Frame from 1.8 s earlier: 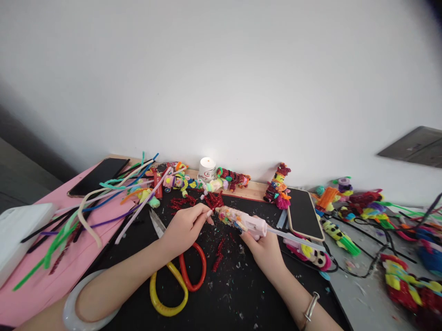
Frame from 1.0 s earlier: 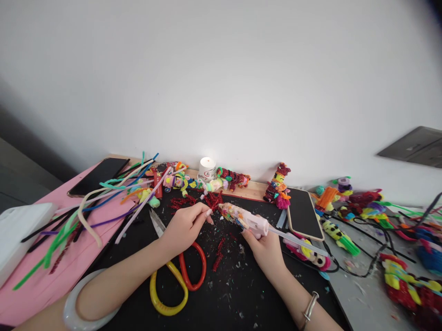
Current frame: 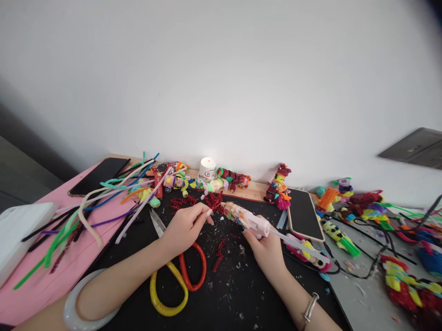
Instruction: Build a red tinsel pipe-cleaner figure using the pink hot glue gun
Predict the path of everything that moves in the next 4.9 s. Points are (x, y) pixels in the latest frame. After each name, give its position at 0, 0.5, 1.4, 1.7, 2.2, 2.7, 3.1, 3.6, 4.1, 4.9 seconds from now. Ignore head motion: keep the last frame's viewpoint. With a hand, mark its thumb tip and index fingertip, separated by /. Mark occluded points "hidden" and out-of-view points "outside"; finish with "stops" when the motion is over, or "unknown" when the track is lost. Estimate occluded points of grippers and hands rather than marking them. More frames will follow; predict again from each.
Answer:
red tinsel pipe-cleaner piece: (214, 211) (214, 209) (230, 234) (230, 234) (231, 237) (231, 242) (230, 244) (229, 247) stops
left hand: (208, 211)/(210, 221) (207, 210)/(211, 220) (227, 234)/(229, 246) (226, 235)/(228, 247) (229, 237)/(227, 251) (230, 243)/(225, 257) (228, 239)/(226, 255) (228, 243)/(222, 258) stops
right hand: (246, 227)/(246, 229) (251, 222)/(248, 217) (241, 239)/(234, 241) (241, 240)/(234, 243) (239, 238)/(234, 247) (239, 239)/(239, 253) (238, 244)/(240, 260) (235, 246)/(239, 262) stops

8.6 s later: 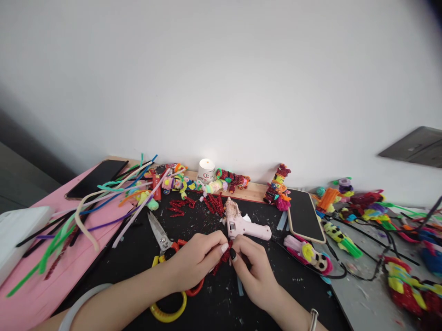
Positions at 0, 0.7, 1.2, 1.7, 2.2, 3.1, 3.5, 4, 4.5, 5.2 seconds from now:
red tinsel pipe-cleaner piece: (229, 250) (228, 251) (228, 251) (228, 252) (229, 249) (230, 246) (231, 244) (229, 242) stops
left hand: (227, 245)/(222, 260) (224, 248)/(223, 258) (224, 247)/(222, 259) (224, 247)/(223, 259) (224, 245)/(224, 257) (224, 250)/(231, 244) (223, 246)/(228, 245) (221, 247)/(227, 242) (224, 248)/(225, 243) (220, 240)/(222, 241)
right hand: (234, 253)/(238, 267) (233, 253)/(238, 267) (232, 254)/(236, 267) (232, 255)/(235, 268) (234, 249)/(237, 265) (236, 245)/(238, 261) (236, 245)/(234, 259) (239, 241)/(232, 241) (238, 238)/(234, 244) (233, 242)/(227, 242)

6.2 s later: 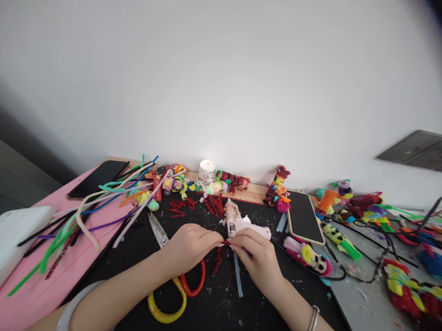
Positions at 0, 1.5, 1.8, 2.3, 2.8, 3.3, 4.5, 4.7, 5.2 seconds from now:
left hand: (221, 242)/(221, 243) (218, 238)/(221, 239) (218, 234)/(219, 234) (218, 237)/(219, 237) (220, 244)/(220, 246) (220, 239)/(220, 239) (214, 250)/(209, 249) (211, 247)/(211, 245) (211, 241)/(208, 243)
right hand: (233, 243)/(227, 245) (233, 243)/(229, 237) (237, 239)/(233, 233) (242, 236)/(234, 233) (233, 244)/(229, 249) (245, 237)/(244, 248) (251, 236)/(249, 243) (249, 237)/(249, 244) (247, 236)/(251, 256)

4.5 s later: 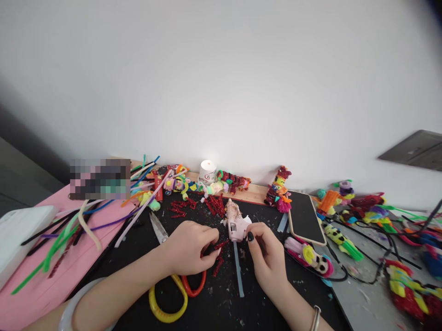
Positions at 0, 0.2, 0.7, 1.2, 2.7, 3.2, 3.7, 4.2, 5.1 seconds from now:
red tinsel pipe-cleaner piece: (220, 245) (219, 243) hidden hidden (228, 248) (219, 222) (224, 234) (225, 244) (225, 246)
left hand: (215, 250)/(210, 249) (212, 248)/(212, 245) (212, 241)/(209, 243) (183, 198)/(187, 196) (222, 252)/(222, 254) (216, 227)/(212, 229) (218, 237)/(217, 240) (221, 243)/(223, 248) (219, 242)/(219, 250)
right hand: (252, 236)/(250, 243) (250, 238)/(250, 244) (248, 236)/(252, 256) (252, 232)/(247, 241) (238, 246)/(235, 254) (273, 216)/(267, 200) (250, 236)/(242, 224) (238, 249)/(225, 246) (234, 250)/(224, 249)

